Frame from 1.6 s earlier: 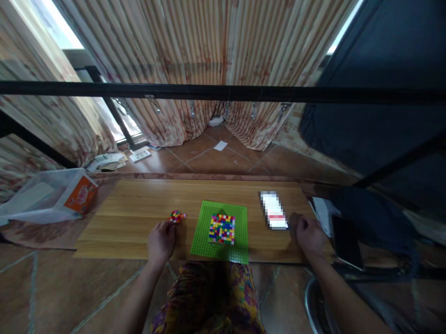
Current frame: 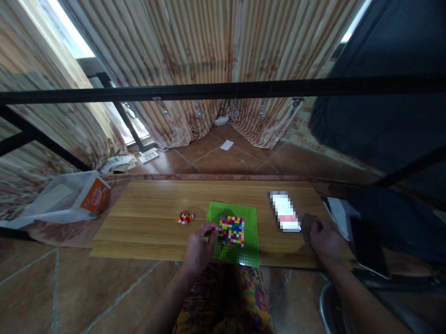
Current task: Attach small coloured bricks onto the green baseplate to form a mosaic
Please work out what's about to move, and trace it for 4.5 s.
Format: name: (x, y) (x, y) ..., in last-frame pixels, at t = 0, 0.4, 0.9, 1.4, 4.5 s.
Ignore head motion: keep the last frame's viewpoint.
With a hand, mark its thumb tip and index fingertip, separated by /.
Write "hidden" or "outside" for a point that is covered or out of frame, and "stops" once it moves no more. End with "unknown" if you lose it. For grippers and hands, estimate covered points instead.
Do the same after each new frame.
small white brick: (217, 229) (230, 223) (231, 221) hidden hidden
left hand: (217, 230)/(220, 230) (230, 223)/(232, 223) (228, 221)/(230, 221) (226, 219)/(227, 219) (207, 222)/(211, 222)

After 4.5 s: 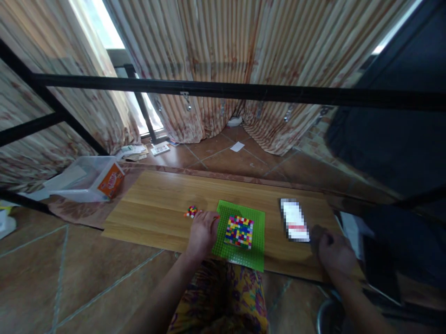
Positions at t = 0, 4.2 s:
left hand: (216, 219)/(220, 220) (187, 218)/(189, 218)

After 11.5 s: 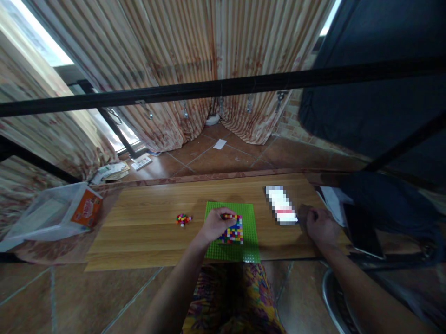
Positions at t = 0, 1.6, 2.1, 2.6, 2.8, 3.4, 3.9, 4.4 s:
small white brick: hidden hidden hidden (224, 221) (228, 221) (235, 219) hidden hidden
left hand: (234, 223)/(237, 219) (183, 227)/(183, 230) (185, 231)/(187, 231) (223, 222)/(227, 222) (237, 220)/(241, 220) (234, 222)/(239, 220) (233, 221)/(237, 215) (237, 217)/(240, 218)

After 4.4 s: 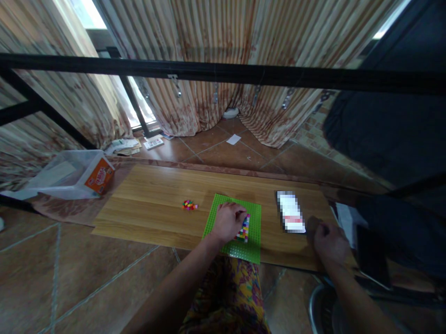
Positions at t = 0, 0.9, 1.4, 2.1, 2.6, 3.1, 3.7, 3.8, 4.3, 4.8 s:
left hand: (245, 214)/(247, 216) (243, 213)/(244, 212) (183, 213)/(188, 210) (194, 209)/(196, 210) (247, 219)/(250, 220) (245, 218)/(248, 219) (244, 218)/(250, 217) (244, 218)/(249, 217) (243, 217)/(250, 215) (248, 214)/(249, 219)

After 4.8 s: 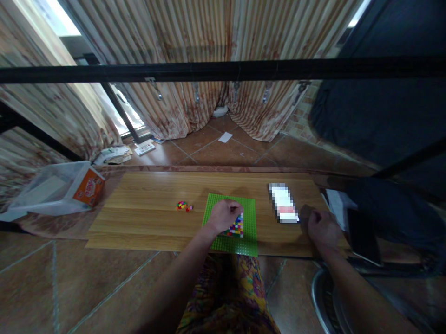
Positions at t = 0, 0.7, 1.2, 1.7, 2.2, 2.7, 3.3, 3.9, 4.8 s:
left hand: (241, 209)/(243, 214) (216, 208)/(218, 204) (190, 209)/(193, 207) (200, 204)/(204, 205) (235, 215)/(242, 215) (236, 216)/(241, 218) (237, 217)/(240, 216) (240, 215)/(244, 216) (241, 216)/(246, 218)

